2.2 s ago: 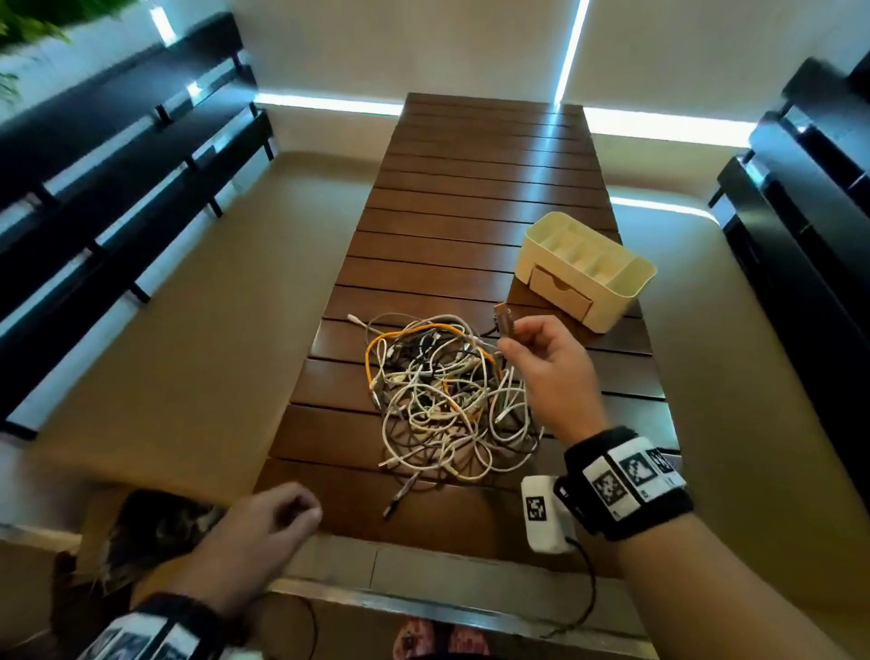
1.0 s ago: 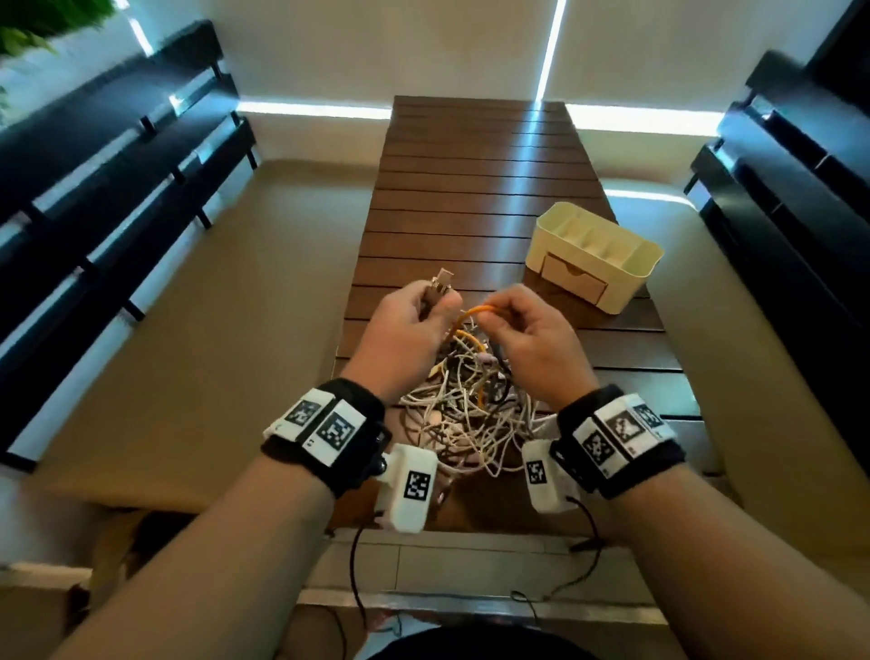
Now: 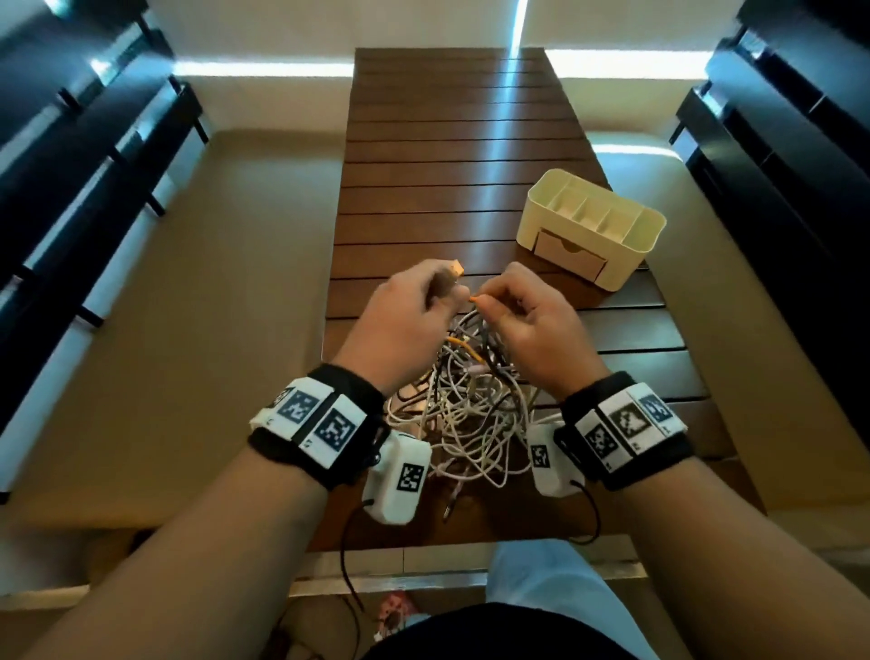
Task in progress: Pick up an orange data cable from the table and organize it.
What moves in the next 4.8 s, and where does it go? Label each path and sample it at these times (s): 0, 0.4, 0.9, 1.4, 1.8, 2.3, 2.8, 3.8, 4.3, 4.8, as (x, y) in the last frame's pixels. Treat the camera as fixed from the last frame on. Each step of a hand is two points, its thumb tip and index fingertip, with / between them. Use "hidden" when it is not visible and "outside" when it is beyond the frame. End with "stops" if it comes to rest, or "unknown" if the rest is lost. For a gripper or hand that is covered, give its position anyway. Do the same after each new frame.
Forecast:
orange data cable: (462, 343) (457, 252) (444, 370) (464, 255) (460, 198) (411, 391) (417, 262) (428, 334) (404, 509) (391, 543)
left hand: (461, 287)/(463, 283) (423, 207)/(422, 245) (451, 301)/(451, 289) (424, 236)/(435, 262) (426, 275)/(425, 304) (433, 310)/(427, 337) (356, 332)/(367, 350) (397, 350)/(410, 347) (418, 364)/(432, 378) (369, 373)/(423, 351)
right hand: (479, 302)/(479, 307) (491, 300)/(484, 320) (469, 300)/(467, 302) (487, 291)/(472, 306) (490, 182)/(484, 184) (451, 311)/(448, 305) (485, 225)/(473, 213) (494, 288)/(481, 274) (475, 468)/(476, 482) (420, 464)/(400, 435)

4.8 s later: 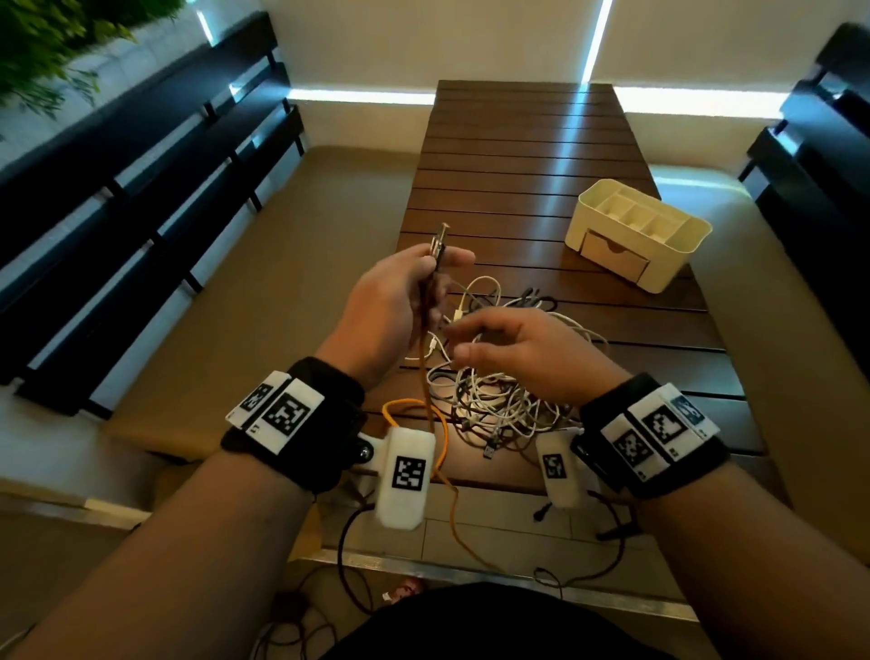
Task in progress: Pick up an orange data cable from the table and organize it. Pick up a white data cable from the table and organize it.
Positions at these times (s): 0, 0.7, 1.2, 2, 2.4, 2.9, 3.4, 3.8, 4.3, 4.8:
orange data cable: (427, 401) (401, 415) (397, 396) (427, 383) (435, 388) (449, 390) (472, 329) (461, 344) (452, 398) (459, 399)
white data cable: hidden (457, 304) (466, 335) (513, 241) (474, 260) (486, 256) (471, 269) (457, 285) (475, 289) (478, 240)
left hand: (429, 260)/(469, 261) (366, 291)/(400, 295) (374, 294)/(391, 291) (415, 259)/(427, 242) (464, 266)/(477, 253) (483, 264)/(494, 259) (443, 180)/(462, 175) (445, 198)/(461, 193) (474, 277)/(469, 294) (430, 228)/(440, 252)
right hand: (456, 352)/(443, 334) (460, 301)/(457, 304) (476, 334)/(470, 325) (520, 182)/(519, 175) (483, 270)/(480, 257) (498, 264)/(492, 249) (486, 306)/(477, 311) (460, 308)/(448, 309) (494, 278)/(491, 281) (529, 275)/(519, 291)

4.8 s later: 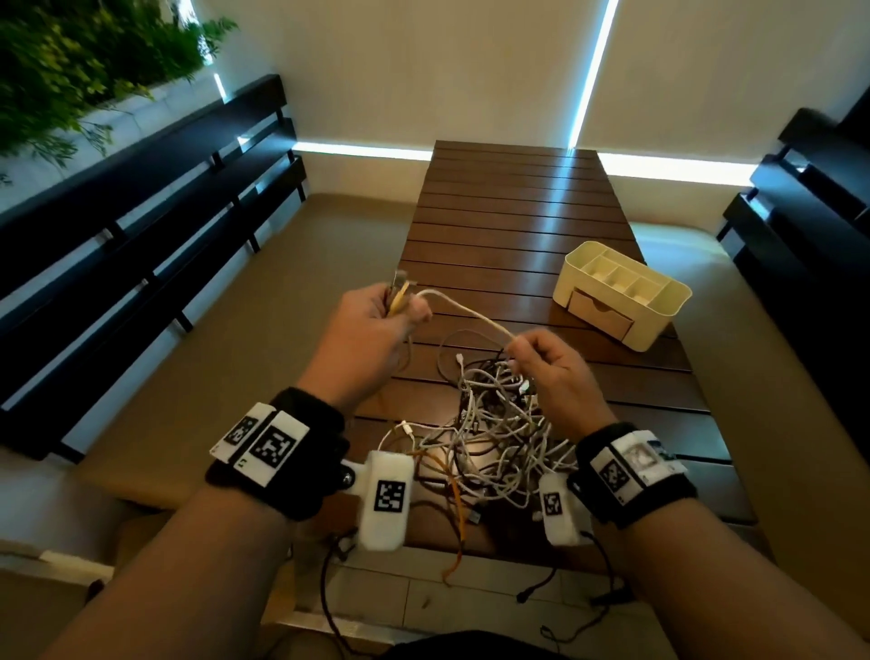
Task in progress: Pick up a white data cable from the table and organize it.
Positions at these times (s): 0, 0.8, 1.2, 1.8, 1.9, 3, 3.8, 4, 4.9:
orange data cable: (442, 469) (456, 459) (385, 436) (428, 401) (428, 391) (391, 432) (358, 529) (395, 424) (383, 551)
white data cable: (465, 308) (487, 307) (468, 299) (492, 281) (491, 280) (444, 295) (466, 323) (474, 299) (469, 308)
left hand: (418, 297)/(427, 320) (483, 293)/(479, 319) (423, 320)/(434, 340) (475, 275)/(475, 300) (466, 252)/(472, 279) (403, 291)/(413, 325) (459, 332)/(463, 351) (459, 293)/(459, 323) (467, 309)/(467, 334)
right hand: (515, 340)/(505, 355) (501, 302)/(493, 312) (524, 289)/(514, 301) (508, 283)/(503, 295) (512, 308)/(504, 326) (520, 327)/(513, 351) (478, 314)/(477, 318) (487, 312)/(488, 325) (485, 294)/(485, 307)

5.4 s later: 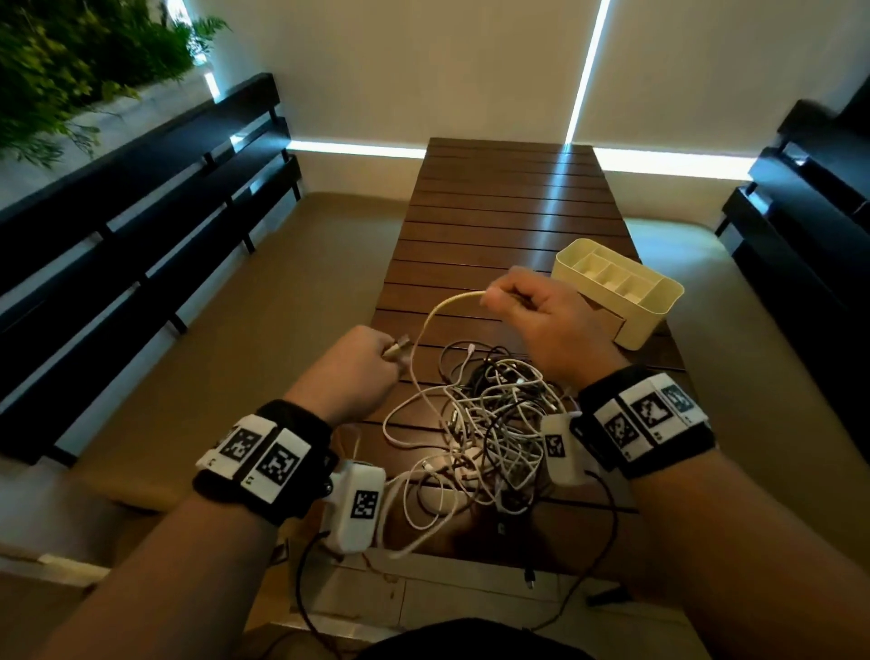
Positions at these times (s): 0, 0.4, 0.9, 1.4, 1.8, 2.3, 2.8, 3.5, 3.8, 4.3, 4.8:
orange data cable: (356, 446) (345, 433) (322, 469) (350, 487) (349, 490) (312, 498) (310, 494) (299, 502) (303, 500) (345, 497) (384, 506)
white data cable: (419, 340) (396, 357) (379, 499) (364, 527) (359, 464) (319, 528) (297, 503) (291, 509) (295, 507) (338, 515) (397, 530)
left hand: (407, 356)/(404, 384) (369, 316)/(369, 344) (337, 338)/(337, 361) (363, 345)/(392, 359) (325, 348)/(347, 361) (294, 367)/(345, 385) (320, 370)/(335, 390) (298, 374)/(313, 392) (303, 374)/(319, 392) (366, 379)/(380, 400) (398, 378)/(415, 397)
right hand: (489, 291)/(482, 302) (482, 353)/(477, 365) (445, 568)/(475, 567) (368, 483)/(376, 405) (348, 476)/(347, 481) (433, 491)/(434, 485) (438, 452)/(433, 454) (403, 482)/(399, 467) (421, 458)/(415, 430) (569, 430)/(574, 426) (521, 465)/(521, 460)

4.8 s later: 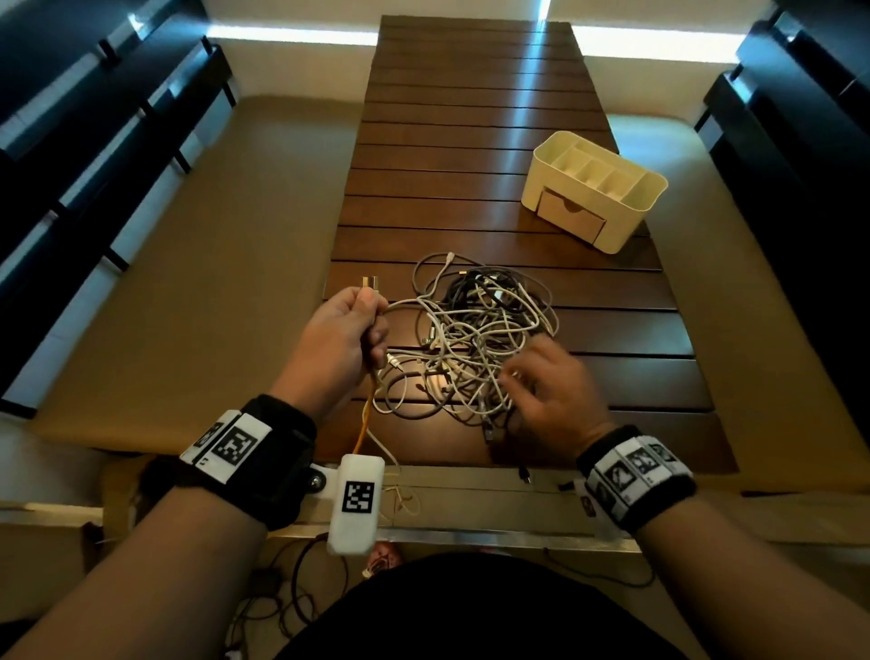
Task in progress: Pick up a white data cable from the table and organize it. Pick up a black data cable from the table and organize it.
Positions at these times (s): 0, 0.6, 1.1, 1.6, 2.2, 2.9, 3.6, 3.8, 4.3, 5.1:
orange data cable: (364, 425) (389, 442) (392, 442) (423, 405) (430, 383) (429, 332) (388, 354) (374, 312) (353, 373) (343, 379)
white data cable: (381, 446) (408, 459) (412, 461) (433, 259) (450, 239) (416, 163) (433, 453) (418, 444) (364, 370) (392, 462)
black data cable: hidden hidden (496, 339) (493, 260) (460, 265) (444, 260) (456, 241) (431, 208) (517, 252) (538, 232)
left hand: (367, 292)/(387, 311) (384, 312)/(406, 332) (381, 314)/(408, 325) (440, 271)/(460, 274) (453, 252)/(479, 254) (427, 177)/(450, 184) (455, 226)/(432, 257) (377, 155)/(382, 172) (403, 229)/(403, 250) (411, 286)/(395, 308)
right hand: (502, 373)/(502, 369) (488, 426)/(465, 416) (493, 328)/(493, 329) (493, 274)/(496, 258) (469, 269)/(465, 260) (453, 281)/(445, 288) (465, 236)/(465, 251) (478, 285)/(471, 309) (490, 256)/(492, 264) (523, 230)/(512, 248)

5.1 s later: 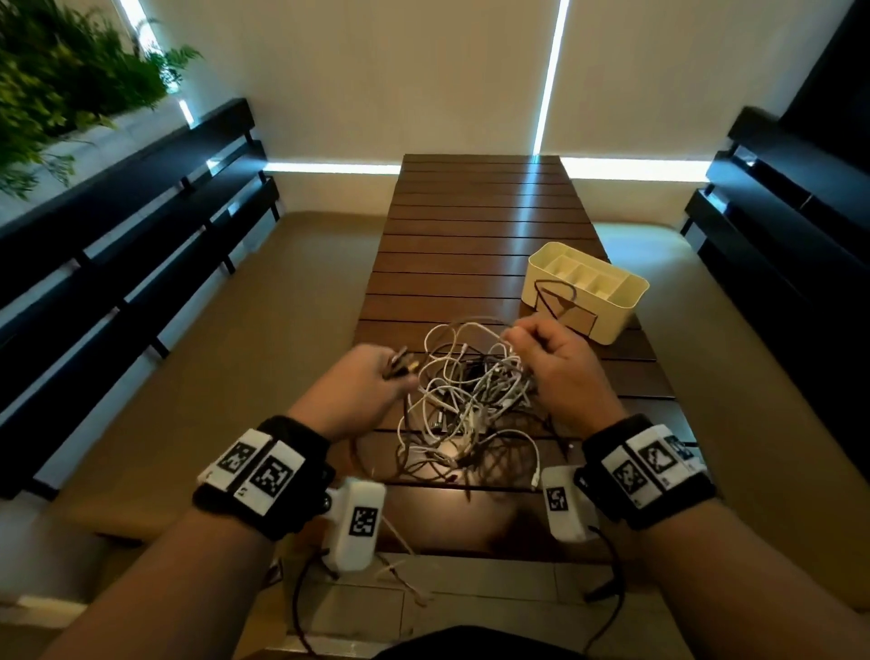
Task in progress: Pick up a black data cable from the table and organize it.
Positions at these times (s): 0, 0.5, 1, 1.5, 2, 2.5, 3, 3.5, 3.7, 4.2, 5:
orange data cable: (356, 456) (397, 469) (386, 421) (398, 429) (411, 436) (424, 444) (380, 460) (353, 445) (342, 446) (314, 449) (340, 447)
white data cable: (397, 538) (389, 600) (419, 526) (397, 584) (421, 582) (465, 531) (408, 515) (377, 523) (373, 585) (357, 543) (379, 536)
black data cable: (523, 331) (495, 317) (478, 327) (457, 349) (508, 335) (526, 337) (500, 357) (444, 377) (434, 364) (460, 349) (447, 325)
left hand: (418, 374)/(404, 393) (471, 362)/(464, 378) (415, 312)/(405, 340) (416, 307)/(422, 306) (501, 373)/(488, 388) (467, 324)/(453, 352) (428, 351)/(406, 378) (409, 343)/(384, 367) (437, 347)/(420, 370) (349, 342)/(345, 348) (387, 348)/(379, 365)
right hand: (511, 329)/(503, 343) (471, 363)/(469, 370) (498, 367)/(494, 376) (484, 364)/(477, 358) (501, 369)/(489, 360) (539, 392)/(541, 397) (490, 365)/(489, 370) (524, 367)/(522, 314) (445, 359)/(431, 331) (481, 339)/(477, 344) (505, 332)/(498, 345)

